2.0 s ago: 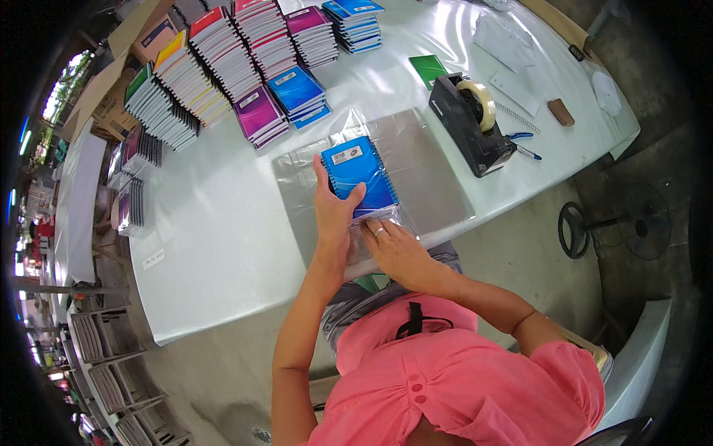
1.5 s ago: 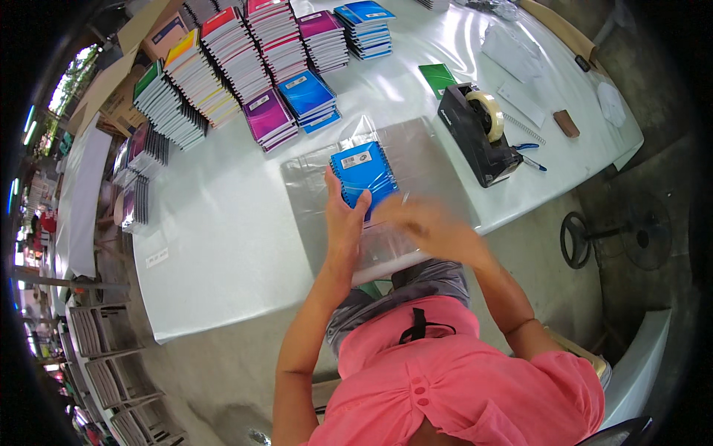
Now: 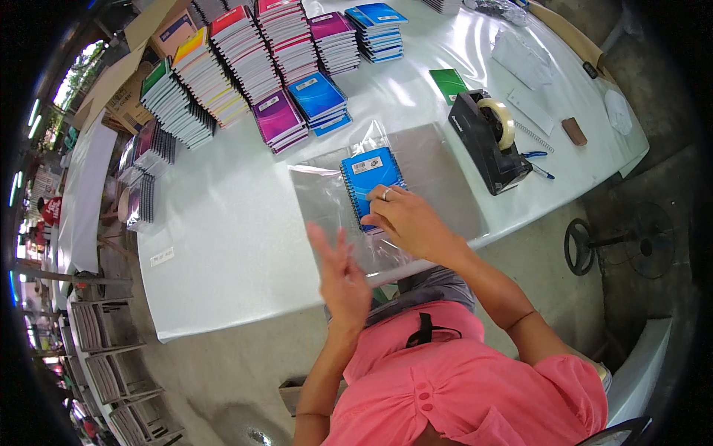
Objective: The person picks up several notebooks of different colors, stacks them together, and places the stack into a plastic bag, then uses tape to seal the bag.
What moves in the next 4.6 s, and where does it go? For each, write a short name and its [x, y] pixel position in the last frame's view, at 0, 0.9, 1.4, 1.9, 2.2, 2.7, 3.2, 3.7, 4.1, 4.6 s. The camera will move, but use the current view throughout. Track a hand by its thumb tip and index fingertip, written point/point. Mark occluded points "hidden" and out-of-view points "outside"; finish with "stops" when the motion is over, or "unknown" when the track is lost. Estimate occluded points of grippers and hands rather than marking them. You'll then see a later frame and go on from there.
left hand: [351, 260]/[305, 228] [351, 193]/[392, 167] [359, 189]/[386, 178] [363, 190]/[392, 176] [367, 183]/[399, 145] [353, 182]/[392, 127] [357, 184]/[386, 125] [369, 183]/[384, 121] [368, 187]/[376, 122] [358, 200]/[336, 170]
right hand: [370, 222]/[376, 215] [378, 219]/[379, 216] [387, 233]/[376, 222] [405, 218]/[393, 209] [408, 215]/[392, 208] [516, 156]/[515, 160] [524, 189]/[526, 190] [370, 195]/[387, 187] [385, 199]/[402, 179] [387, 209]/[399, 151]

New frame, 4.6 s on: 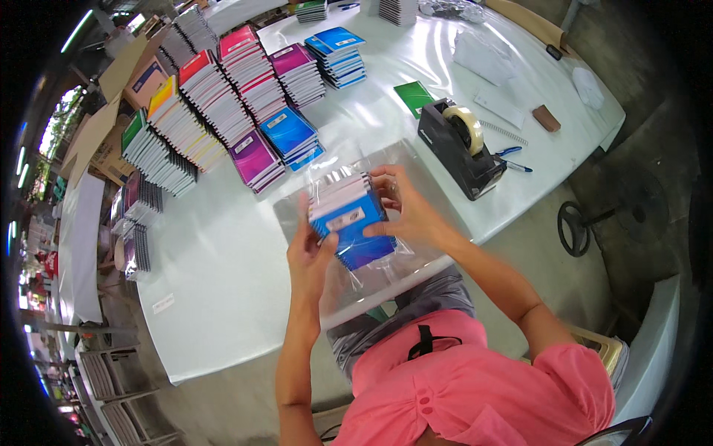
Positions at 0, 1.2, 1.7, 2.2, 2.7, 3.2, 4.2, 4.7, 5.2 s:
stack of spiral notebooks with blue cover in clear plastic bag: [351, 220] [330, 228] [323, 227] [324, 226] [330, 236] [342, 235] [329, 239] [337, 237] [325, 224]
left hand: [338, 228]/[314, 201] [321, 253]/[320, 224] [319, 225]/[315, 189] [320, 216]/[328, 205] [316, 255]/[323, 209] [313, 250]/[326, 208] [321, 250]/[329, 212] [344, 228]/[345, 189] [200, 248]/[179, 233]
right hand: [366, 233]/[371, 174] [343, 267]/[342, 225] [338, 217]/[345, 206] [336, 217]/[327, 201] [361, 244]/[339, 220] [493, 157]/[492, 163] [344, 243]/[350, 252] [356, 253]/[374, 257] [331, 233]/[289, 207]

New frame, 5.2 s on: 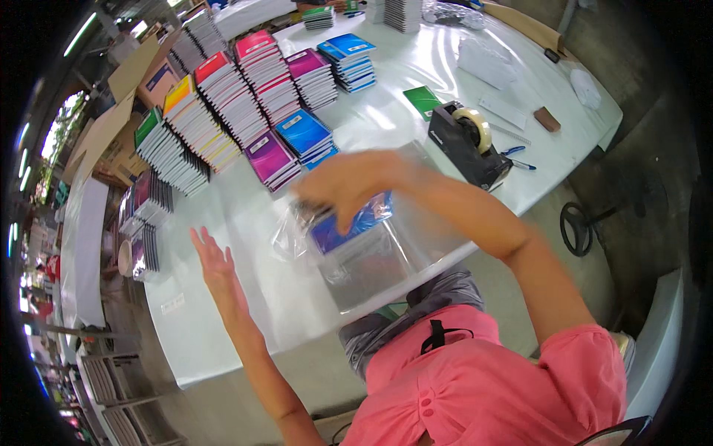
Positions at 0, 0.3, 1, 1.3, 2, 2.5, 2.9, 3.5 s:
stack of spiral notebooks with blue cover in clear plastic bag: [345, 219] [324, 227] [329, 223] [329, 220] [329, 220] [329, 220] [329, 220] [326, 228]
left hand: [216, 245]/[192, 231] [348, 256]/[283, 209] [264, 227]/[258, 205] [342, 276]/[296, 235] [329, 278]/[274, 244] [328, 273]/[298, 245] [326, 274]/[294, 244] [330, 264]/[315, 237]
right hand: [349, 229]/[307, 204] [347, 251]/[330, 198] [330, 230]/[328, 222] [379, 253]/[351, 225] [375, 243]/[346, 189] [368, 208]/[339, 205] [327, 144]/[307, 147] [361, 243]/[339, 227]

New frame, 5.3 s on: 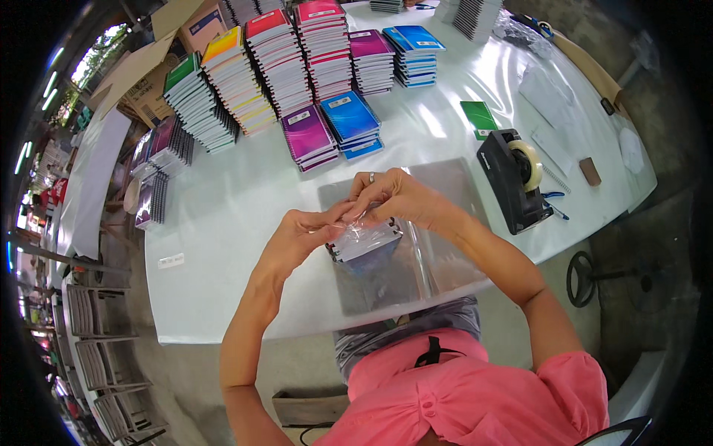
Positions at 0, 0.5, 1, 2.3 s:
stack of spiral notebooks with blue cover in clear plastic bag: [363, 237] [372, 249] [379, 254] [375, 255]
left hand: [343, 231]/[346, 216] [343, 274]/[355, 224] [342, 269]/[360, 227] [354, 273]/[365, 228]
right hand: [366, 229]/[350, 215] [407, 261]/[380, 261] [540, 198]/[537, 202] [379, 268]/[384, 281]

